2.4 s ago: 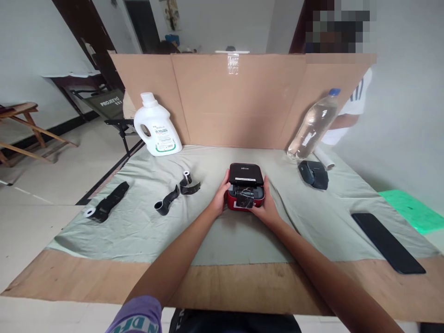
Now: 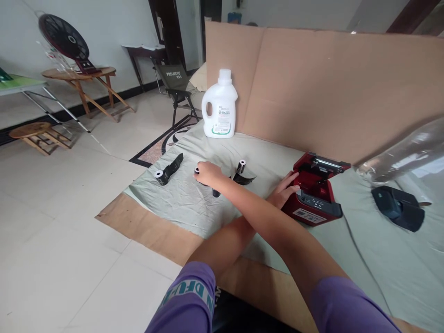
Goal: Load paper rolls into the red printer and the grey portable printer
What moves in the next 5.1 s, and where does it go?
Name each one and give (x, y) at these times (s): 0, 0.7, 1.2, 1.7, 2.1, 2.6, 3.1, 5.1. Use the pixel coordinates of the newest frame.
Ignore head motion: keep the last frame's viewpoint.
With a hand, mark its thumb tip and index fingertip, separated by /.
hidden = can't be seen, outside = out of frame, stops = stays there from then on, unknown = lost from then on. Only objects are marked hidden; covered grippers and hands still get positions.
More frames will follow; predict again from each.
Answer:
red printer with black lid: (316, 192) (317, 193) (316, 193) (316, 194) (317, 195) (323, 194) (318, 198) (221, 143)
black paper roll with glossy tail: (216, 192) (216, 192) (235, 169) (320, 183) (304, 192) (316, 199) hidden hidden
right hand: (195, 174)/(198, 173) (233, 174)/(223, 172) (233, 166)/(237, 166) (329, 178)/(324, 182) (317, 185)/(311, 186) (350, 169)/(344, 172) (341, 190)/(336, 181) (222, 153)/(229, 142)

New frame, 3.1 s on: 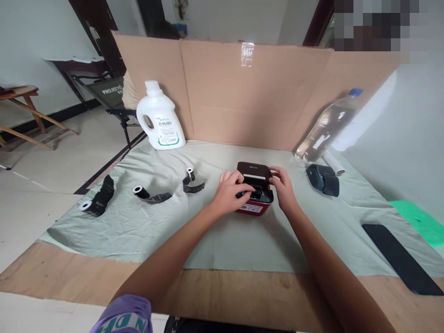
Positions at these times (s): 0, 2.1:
red printer with black lid: (254, 189) (163, 154)
left hand: (249, 190)/(254, 190) (150, 152)/(156, 150)
right hand: (270, 176)/(268, 169) (165, 164)/(172, 152)

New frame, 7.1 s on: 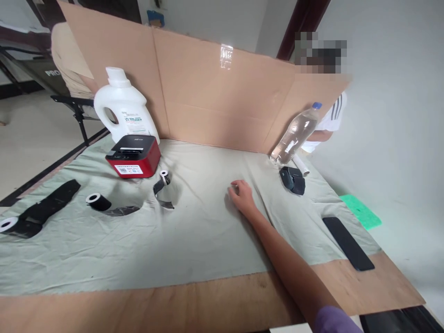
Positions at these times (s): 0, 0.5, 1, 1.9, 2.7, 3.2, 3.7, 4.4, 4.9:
grey portable printer: (292, 179) (290, 179) (237, 189) (219, 197) (226, 201) stops
right hand: (233, 188)/(232, 184) (286, 180)/(298, 170) (236, 196)/(254, 173) (213, 209)/(231, 181) (232, 198)/(235, 179) (232, 198)/(236, 178) (241, 189)/(239, 177) stops

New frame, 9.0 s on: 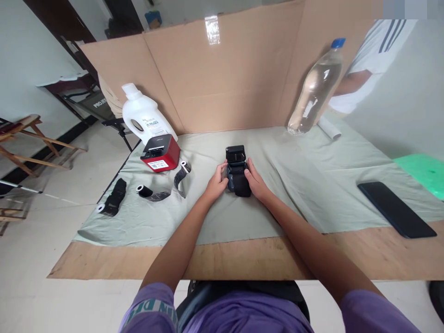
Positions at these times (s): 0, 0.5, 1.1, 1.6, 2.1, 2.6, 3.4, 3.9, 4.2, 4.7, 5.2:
black paper roll with streaked tail: (145, 191) (145, 191) (145, 191) (145, 191) (145, 191) (145, 191) (145, 191) (141, 193) (137, 195) (203, 168) (226, 170)
black paper roll with smooth tail: (240, 180) (240, 180) (239, 175) (136, 185) (116, 212) (121, 199) (129, 199) stops
left hand: (228, 181)/(228, 166) (226, 176)/(230, 167) (241, 171)/(242, 169) (131, 186)/(136, 180) (111, 208)/(108, 208) (127, 201)/(119, 197) (134, 197)/(120, 191) (144, 195)/(145, 188) (141, 195)/(140, 189) (219, 180)/(219, 165) (226, 185)/(220, 172)

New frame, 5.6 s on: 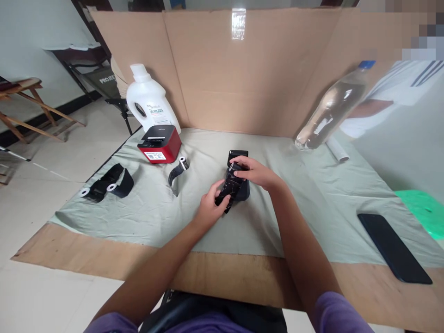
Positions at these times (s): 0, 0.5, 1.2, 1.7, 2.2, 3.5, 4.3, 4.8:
grey portable printer: (239, 180) (239, 180) (237, 179) (236, 181) (236, 184) (233, 185) (267, 172) (327, 169)
black paper roll with streaked tail: (235, 173) (238, 172) (235, 184) (235, 188) (236, 189) hidden hidden hidden
left hand: (228, 196)/(224, 181) (235, 203)/(229, 181) (233, 206)/(239, 195) (234, 209)/(242, 203) (233, 210)/(240, 204) (235, 207)/(239, 196) (260, 160)/(258, 172) (328, 152)/(324, 160)
right hand: (235, 174)/(229, 164) (241, 172)/(232, 167) (244, 162)/(246, 159) (244, 163)/(248, 160) (246, 173)/(245, 171) (239, 176)/(241, 172) (273, 158)/(270, 168) (343, 160)/(331, 167)

